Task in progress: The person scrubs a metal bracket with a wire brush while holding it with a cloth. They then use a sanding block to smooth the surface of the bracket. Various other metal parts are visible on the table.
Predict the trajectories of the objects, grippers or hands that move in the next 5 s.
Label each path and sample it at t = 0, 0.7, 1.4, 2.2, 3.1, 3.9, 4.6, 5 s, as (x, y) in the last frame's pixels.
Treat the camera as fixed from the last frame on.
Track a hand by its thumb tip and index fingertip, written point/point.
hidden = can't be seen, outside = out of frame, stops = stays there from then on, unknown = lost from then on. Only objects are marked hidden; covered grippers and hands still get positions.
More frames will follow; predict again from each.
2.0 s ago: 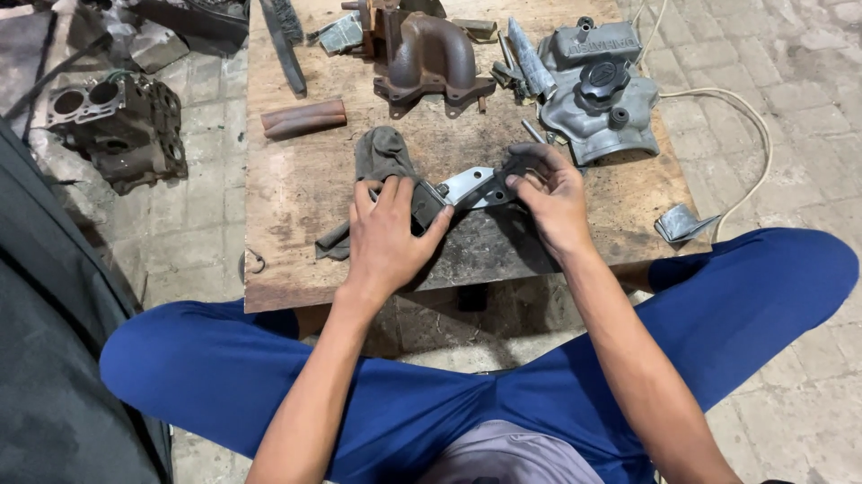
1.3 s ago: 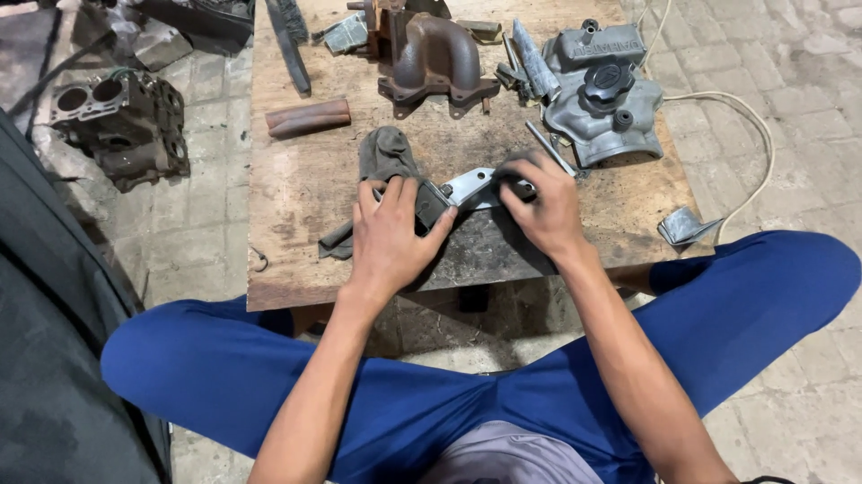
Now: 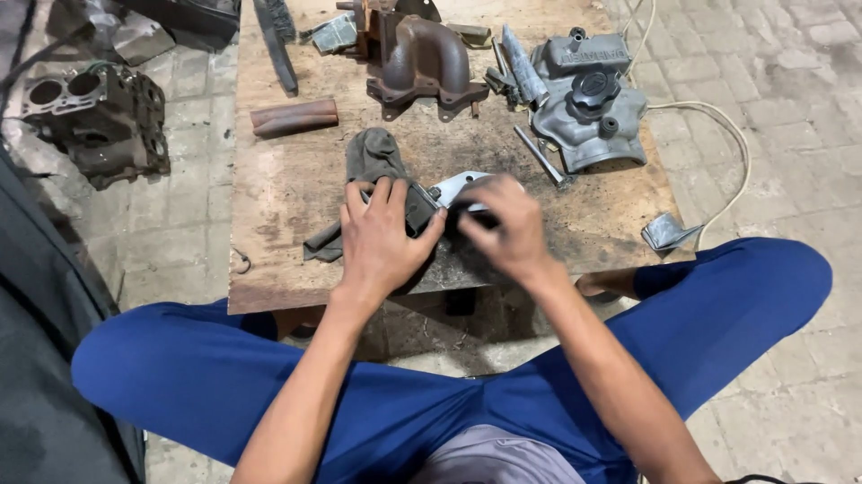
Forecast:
dark sanding pad: (471, 196) (501, 185) (488, 190) (497, 183) (508, 174) (519, 171) (502, 181) (500, 185)
right hand: (457, 211)/(459, 201) (489, 187)/(486, 179) (480, 190)/(481, 180) (481, 185)/(486, 172) (493, 179)/(496, 167) (513, 175)/(518, 158) (497, 191)/(489, 177) (490, 192)/(487, 182)

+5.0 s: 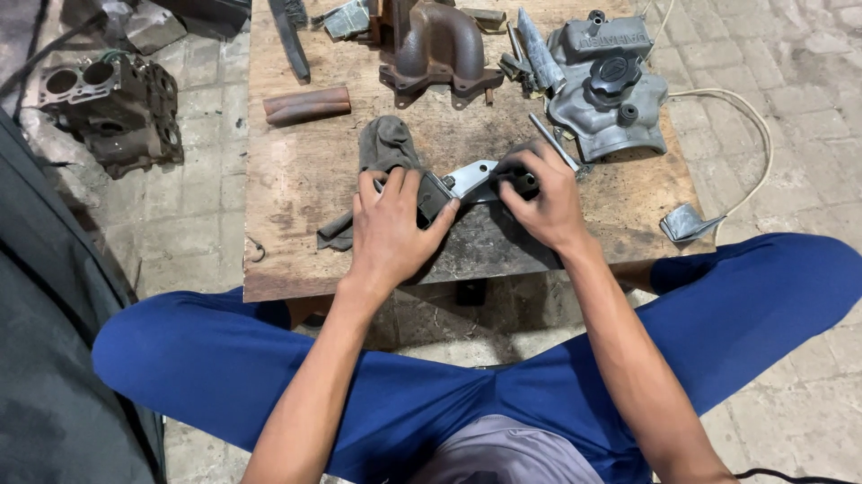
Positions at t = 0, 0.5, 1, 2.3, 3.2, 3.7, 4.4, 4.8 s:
dark sanding pad: (513, 173) (510, 177) (498, 176) (496, 178) (526, 163) (524, 170) (506, 178) (498, 181)
right hand: (502, 181)/(499, 171) (500, 180)/(499, 175) (491, 189)/(493, 173) (487, 184)/(486, 177) (514, 168)/(514, 156) (506, 173)/(508, 167) (489, 184)/(492, 176) (481, 194)/(482, 183)

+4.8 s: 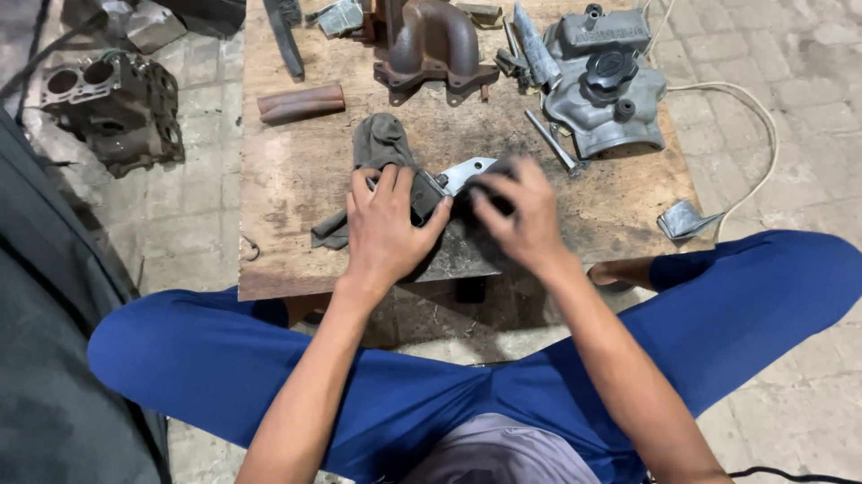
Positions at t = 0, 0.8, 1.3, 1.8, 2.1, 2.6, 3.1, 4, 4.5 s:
dark sanding pad: (490, 179) (483, 182) (495, 178) (512, 171) (539, 142) (507, 169) (510, 163) (505, 168) (485, 177)
right hand: (473, 191)/(475, 181) (468, 189)/(468, 180) (484, 179)/(484, 169) (506, 172)/(504, 163) (527, 145)/(522, 136) (498, 173)/(495, 160) (501, 166)/(500, 147) (494, 169)/(491, 150) (476, 181)/(469, 166)

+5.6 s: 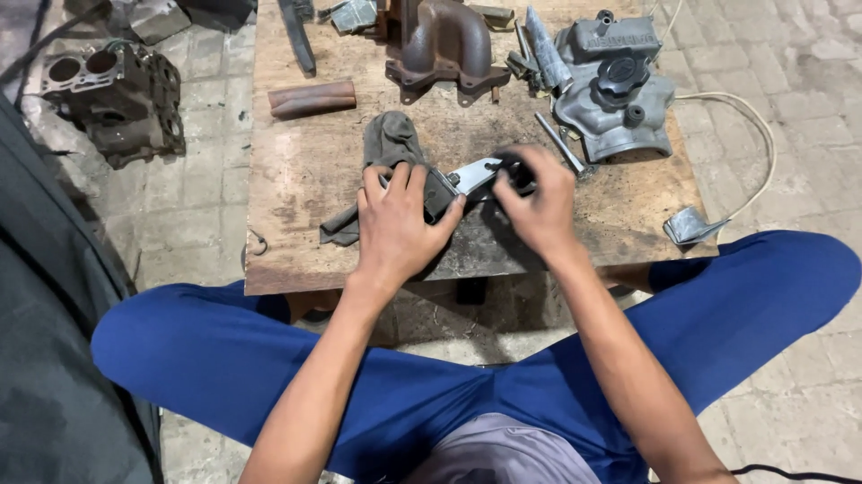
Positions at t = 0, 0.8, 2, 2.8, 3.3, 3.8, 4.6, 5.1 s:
dark sanding pad: (513, 169) (516, 173) (522, 169) (524, 171) (529, 168) (517, 174) (576, 146) (560, 154)
left hand: (462, 206)/(423, 184) (461, 205)/(423, 182) (463, 207)/(424, 182) (463, 207)/(427, 182) (464, 206)/(427, 184) (464, 206)/(428, 184) (463, 216)/(426, 184) (468, 218)/(443, 174)
right hand: (499, 171)/(496, 154) (500, 181)/(498, 156) (508, 172)/(511, 155) (510, 173)/(513, 160) (516, 170)/(518, 159) (505, 175)/(508, 167) (562, 158)/(557, 140) (549, 167)/(542, 154)

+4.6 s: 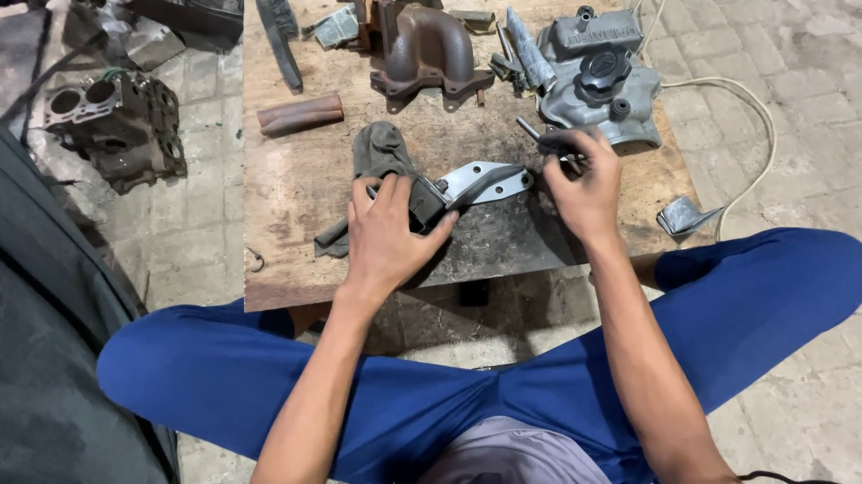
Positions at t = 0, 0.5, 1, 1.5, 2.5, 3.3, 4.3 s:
dark sanding pad: (558, 145) (543, 154) (537, 160) (538, 162) (488, 179) (471, 197) (472, 191)
left hand: (450, 221)/(412, 192) (455, 223)/(428, 181) (455, 214)/(438, 188) (449, 215)/(437, 193) (433, 204)/(425, 185) stops
right hand: (546, 158)/(539, 140) (533, 168)/(525, 155) (526, 173)/(524, 162) (523, 176)/(524, 167) (471, 198)/(475, 187) (451, 202)/(452, 193) (449, 193)/(461, 190)

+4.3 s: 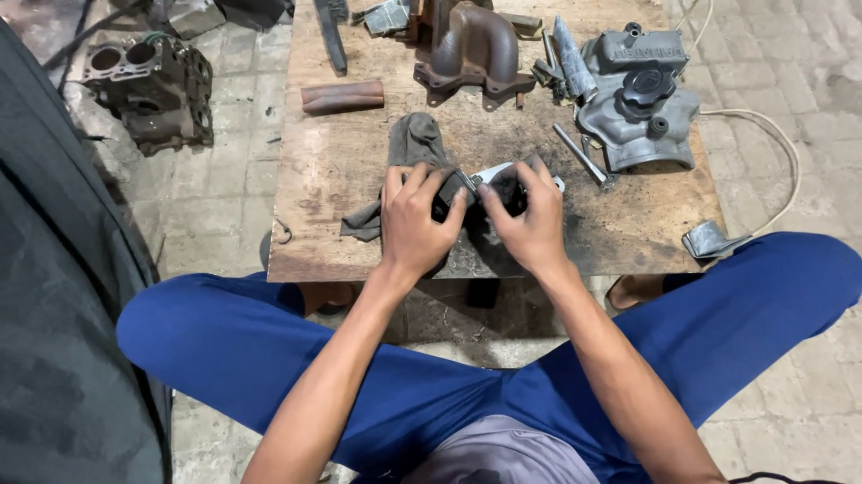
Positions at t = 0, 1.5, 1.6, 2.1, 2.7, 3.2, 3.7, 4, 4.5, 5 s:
dark sanding pad: (505, 187) (498, 189) (497, 190) (519, 168) (503, 188) (502, 185) (506, 185) (516, 180) (503, 190) (500, 193)
right hand: (482, 187)/(494, 185) (474, 196)/(495, 186) (471, 198)/(500, 179) (511, 165)/(507, 158) (488, 202)/(486, 194) (486, 193)/(482, 193) (493, 186)/(485, 191) (508, 188)/(503, 177) (484, 199)/(485, 187) (482, 203)/(489, 188)

